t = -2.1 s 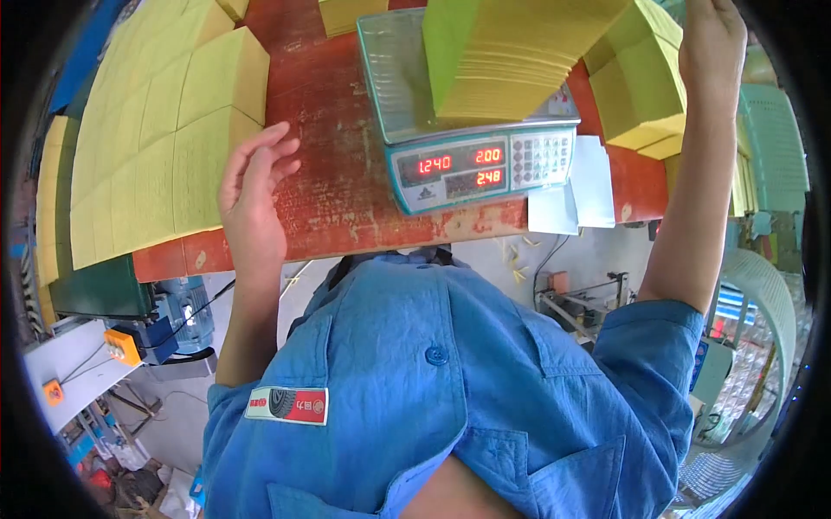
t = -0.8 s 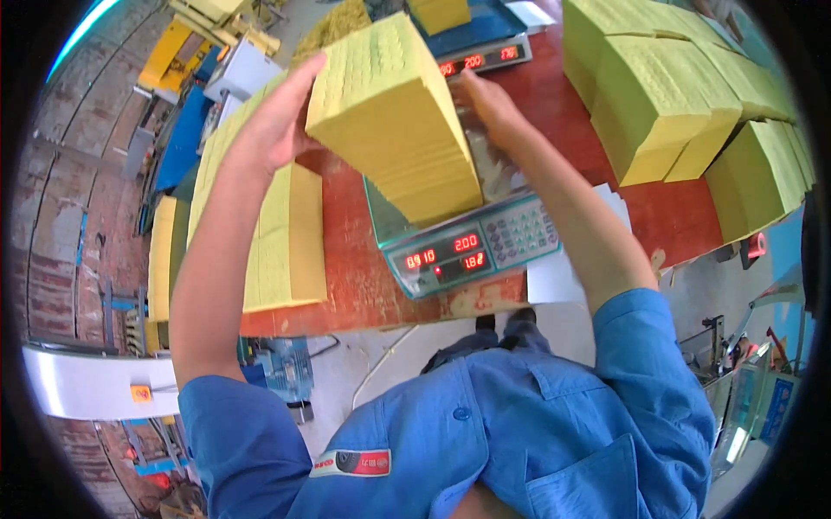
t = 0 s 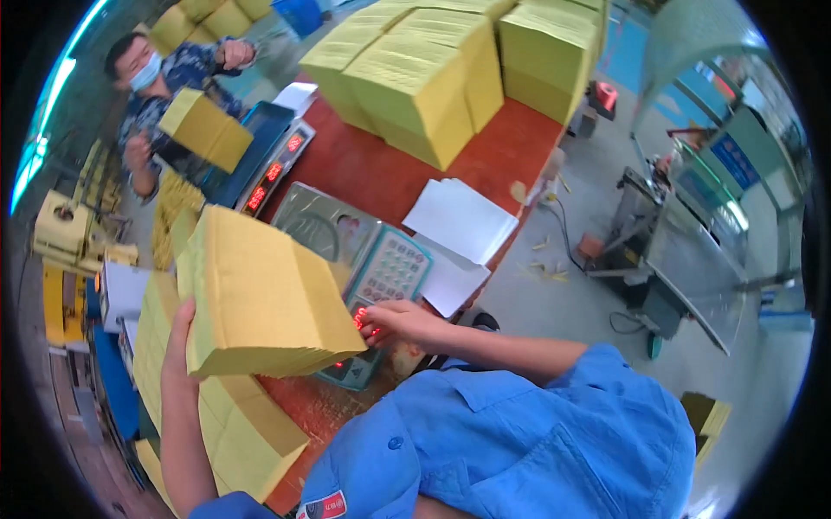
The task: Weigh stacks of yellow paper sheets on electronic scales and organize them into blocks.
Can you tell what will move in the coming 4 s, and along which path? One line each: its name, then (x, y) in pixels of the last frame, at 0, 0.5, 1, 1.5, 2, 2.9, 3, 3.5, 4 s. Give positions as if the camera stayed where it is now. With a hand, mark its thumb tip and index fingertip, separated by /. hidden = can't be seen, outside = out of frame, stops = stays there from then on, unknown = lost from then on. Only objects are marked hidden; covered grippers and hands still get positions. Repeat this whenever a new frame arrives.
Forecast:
tall yellow paper stack: (260, 296) (369, 252) (504, 125) (547, 82) (527, 66) (520, 99) stops
yellow paper stack: (260, 448) (260, 448) (260, 448) (260, 448) (260, 448) (260, 438) (265, 431) (308, 437) (290, 414)
left hand: (192, 304)/(219, 295) (305, 281)/(331, 256) (500, 96)/(496, 106) (550, 87)/(537, 51) (562, 112)/(549, 59) (255, 430)/(235, 427) (260, 423)/(235, 422) (332, 448)/(288, 429) (301, 419)/(296, 398)
right hand: (368, 311)/(360, 324) (471, 223)/(452, 229) (556, 128)/(540, 141) (568, 180)/(563, 188) (552, 153)/(549, 162) (405, 403)/(412, 408) (392, 433)/(397, 436) (380, 435)/(372, 431) (331, 432)/(309, 416)

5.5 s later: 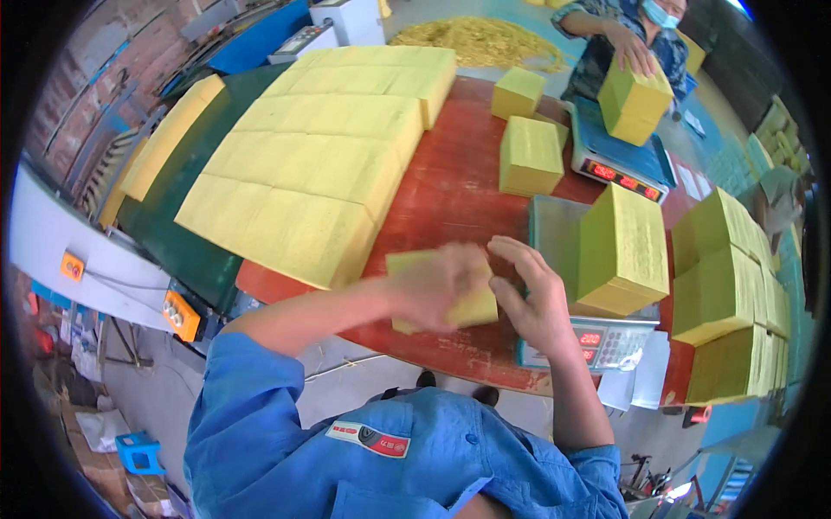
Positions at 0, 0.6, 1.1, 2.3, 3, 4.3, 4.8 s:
yellow paper stack: (621, 253) (621, 253) (621, 253) (621, 253) (602, 285) (612, 280) (612, 280)
yellow paper stack: (444, 292) (424, 353) (437, 400) (661, 230) (632, 220) (662, 219) (662, 219)
left hand: (458, 321)/(488, 276) (383, 363)/(410, 349) (411, 409)/(400, 378) (667, 185)/(642, 187) (600, 208)/(603, 204) (403, 346)/(405, 344) (436, 317)/(439, 314)
right hand: (496, 284)/(500, 249) (450, 339)/(454, 320) (469, 385)/(468, 359) (668, 216)/(653, 213) (655, 217)/(620, 212) (620, 413)/(614, 407) (574, 426)/(564, 421)

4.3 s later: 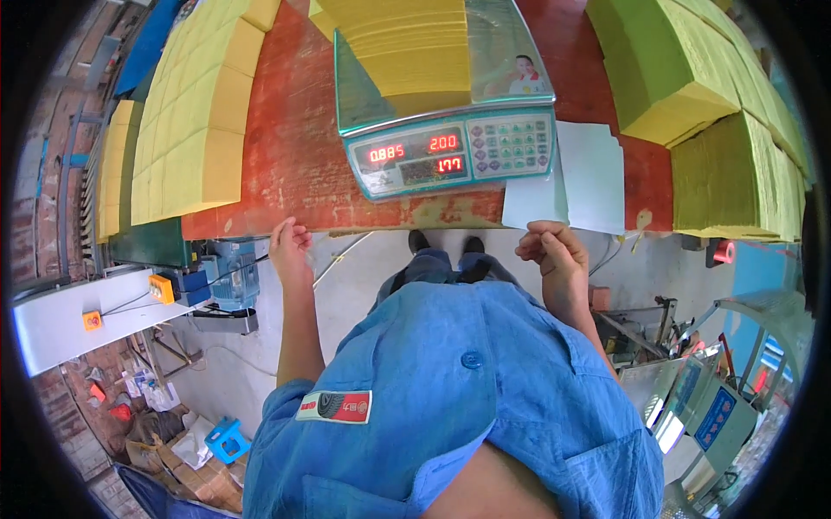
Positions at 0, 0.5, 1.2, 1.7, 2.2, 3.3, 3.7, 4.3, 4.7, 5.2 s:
thin bunch of yellow paper sheets: hidden hidden outside outside (309, 1) (266, 47) outside outside outside outside
left hand: (288, 222)/(294, 219) (276, 184)/(283, 179) (335, 14)/(330, 2) (336, 9)/(333, 6) (284, 19)/(287, 17) (207, 89)/(231, 77) outside outside outside outside
right hand: (547, 235)/(533, 227) (477, 258)/(466, 255) (350, 258)/(346, 246) (340, 251)/(334, 234) (336, 244)/(336, 232) (341, 66)/(338, 28) outside outside outside outside

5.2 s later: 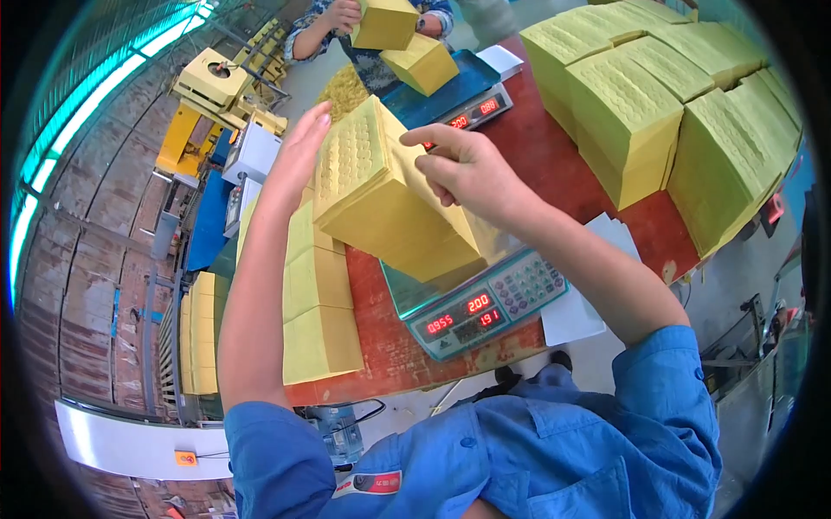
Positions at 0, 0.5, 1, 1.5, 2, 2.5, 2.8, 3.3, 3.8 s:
thin bunch of yellow paper sheets: (351, 158) (354, 169) (369, 166) (357, 157) (347, 160) (346, 158) (350, 156) (388, 153) (268, 136)
left hand: (326, 117)/(329, 110) (353, 133)/(353, 122) (375, 136)/(357, 119) (313, 121)/(321, 99) (283, 165)/(303, 142) (284, 180)/(300, 162) (282, 188)/(296, 170) (272, 157)/(276, 132) (242, 130)/(258, 110)
right hand: (422, 167)/(410, 155) (437, 186)/(421, 170) (419, 187)/(404, 173) (427, 173)/(422, 159) (409, 167)/(395, 151) (416, 160)/(399, 146) (421, 138)/(404, 131) (427, 124)/(436, 122) (271, 45)/(289, 21)

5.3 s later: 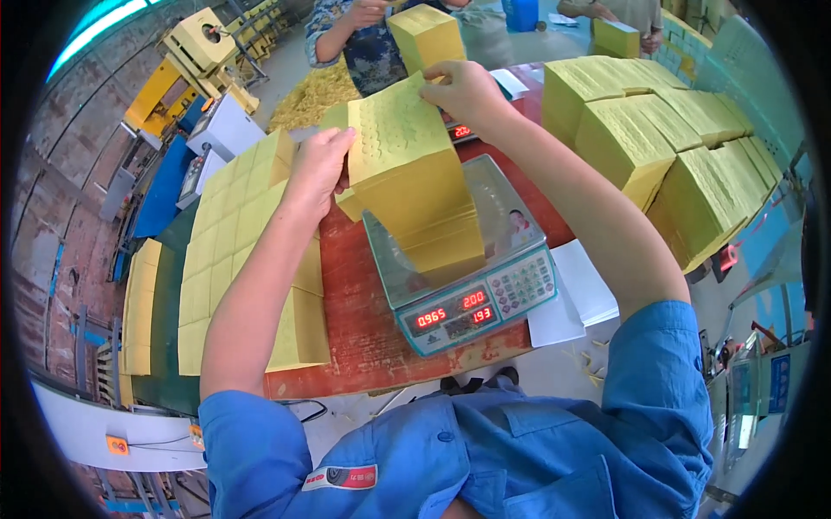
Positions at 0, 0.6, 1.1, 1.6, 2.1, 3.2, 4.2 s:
yellow paper stack: (405, 175) (405, 175) (422, 159) (422, 160) (421, 156) (425, 152) (431, 156)
left hand: (352, 137)/(358, 150) (395, 78)/(391, 52) (412, 108)/(414, 89) (410, 106)/(411, 100) (395, 97)/(382, 81) (321, 289)/(345, 278) (347, 341)/(371, 339)
right hand: (425, 94)/(429, 85) (478, 128)/(467, 119) (510, 175)/(496, 168) (524, 188)/(512, 182) (533, 196)/(521, 188) (385, 88)/(391, 64) (397, 110)/(395, 81)

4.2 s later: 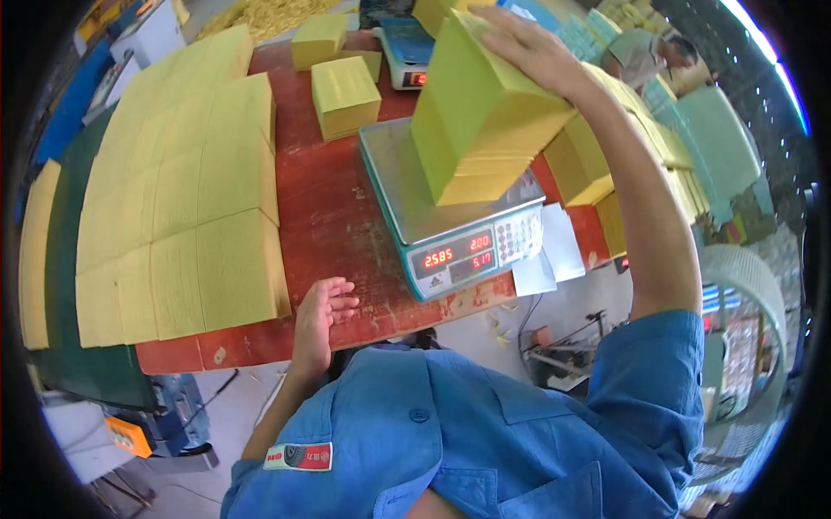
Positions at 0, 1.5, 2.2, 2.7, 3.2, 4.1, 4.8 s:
yellow paper stack: (467, 166) (467, 166) (469, 167) (503, 189) (550, 133) (522, 131) (528, 115)
yellow paper stack: (493, 91) (446, 83) (453, 85) (516, 119) (542, 76) (532, 79) (546, 77)
left hand: (323, 285)/(346, 282) (353, 267)/(371, 259) (454, 38)/(445, 66) (549, 86)/(523, 98) (554, 55)/(546, 55) (527, 68)/(518, 82) (419, 194)/(413, 177)
right hand: (490, 36)/(483, 10) (560, 259)/(568, 241) (499, 234)/(475, 238) (526, 217)/(503, 213) (574, 150)/(553, 141) (539, 155)/(526, 153) (583, 190)/(568, 180)

